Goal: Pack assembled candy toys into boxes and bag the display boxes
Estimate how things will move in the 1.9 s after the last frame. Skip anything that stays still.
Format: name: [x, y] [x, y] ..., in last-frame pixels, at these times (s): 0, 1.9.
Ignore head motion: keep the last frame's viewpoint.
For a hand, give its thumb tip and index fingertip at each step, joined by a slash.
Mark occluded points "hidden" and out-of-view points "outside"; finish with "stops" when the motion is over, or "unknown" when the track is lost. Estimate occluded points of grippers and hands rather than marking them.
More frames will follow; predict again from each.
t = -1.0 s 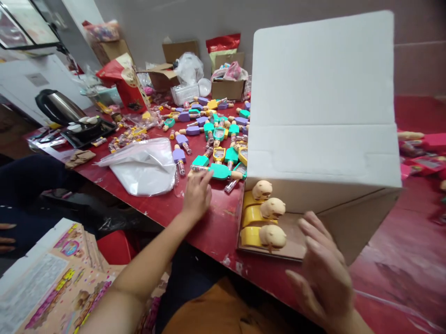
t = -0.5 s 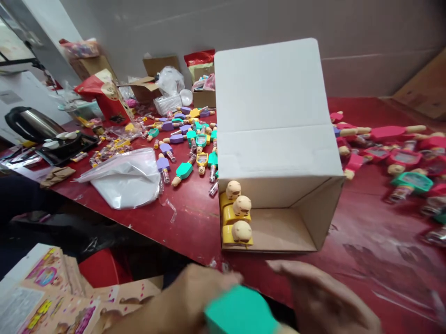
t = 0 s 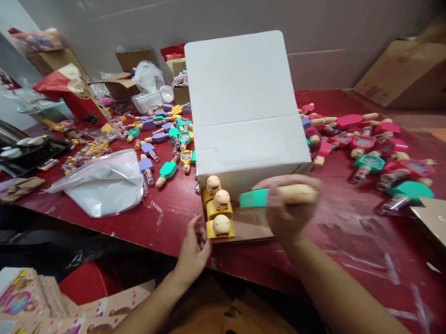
cardboard display box: [247, 148] [256, 146]
green capybara candy toy: [268, 197] [242, 192]
green capybara candy toy: [168, 170] [268, 221]
left hand: [207, 238]/[201, 219] [209, 238]/[208, 224]
right hand: [263, 183]/[276, 185] [253, 201]/[267, 206]

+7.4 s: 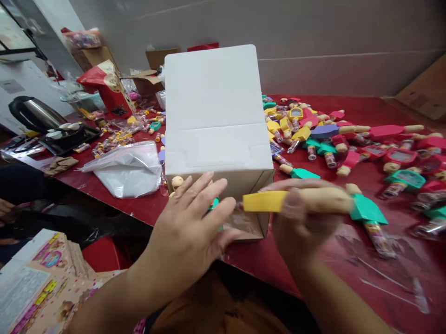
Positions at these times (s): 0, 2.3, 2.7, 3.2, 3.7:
yellow capybara candy toy: hidden [306, 259] [242, 204] [226, 202] [226, 202]
purple capybara candy toy: hidden [279, 161] [279, 161] [279, 161] [315, 151]
left hand: [235, 232]/[233, 212] [265, 300]/[276, 284] [219, 218]/[216, 185] [202, 204]/[205, 174] [201, 205]/[203, 174]

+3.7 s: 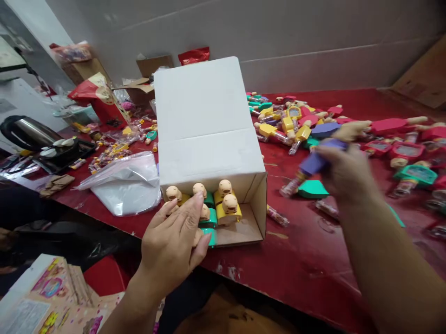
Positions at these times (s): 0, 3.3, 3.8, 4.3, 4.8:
purple capybara candy toy: [322, 156] [237, 255] stops
red capybara candy toy: hidden [304, 275] [345, 279] [299, 249] [262, 222]
left hand: [205, 227]/[204, 194] [241, 288]/[264, 264] [237, 269]/[253, 237] [236, 264]/[250, 229] [236, 258]/[250, 229]
right hand: [327, 149]/[330, 150] [318, 280]/[309, 256] [371, 294]/[377, 293] [285, 241]/[294, 238] [255, 213]/[255, 217]

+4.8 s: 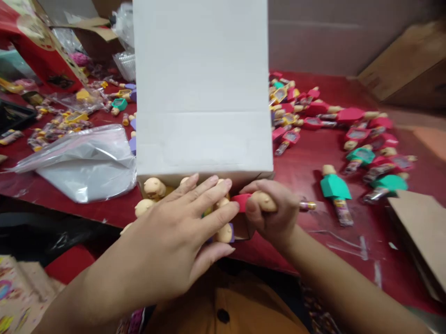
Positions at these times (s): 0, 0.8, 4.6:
red capybara candy toy: [251, 202] [243, 196] [246, 195]
left hand: [225, 241]/[239, 210] [225, 242]/[238, 212] [190, 269]/[196, 220]
right hand: [245, 194]/[243, 198] [243, 192]/[246, 186] [264, 234]/[280, 243]

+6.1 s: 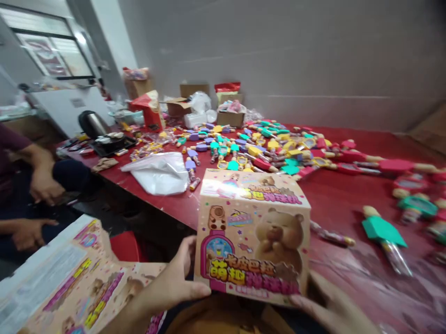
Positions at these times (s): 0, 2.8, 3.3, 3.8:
cardboard display box: [252, 237] hidden hidden [267, 181]
clear plastic bag: [160, 173] [160, 173] [167, 173] [192, 198]
left hand: [211, 271]/[208, 233] [211, 165]/[206, 154] [166, 163]/[164, 165] [211, 217]/[209, 226]

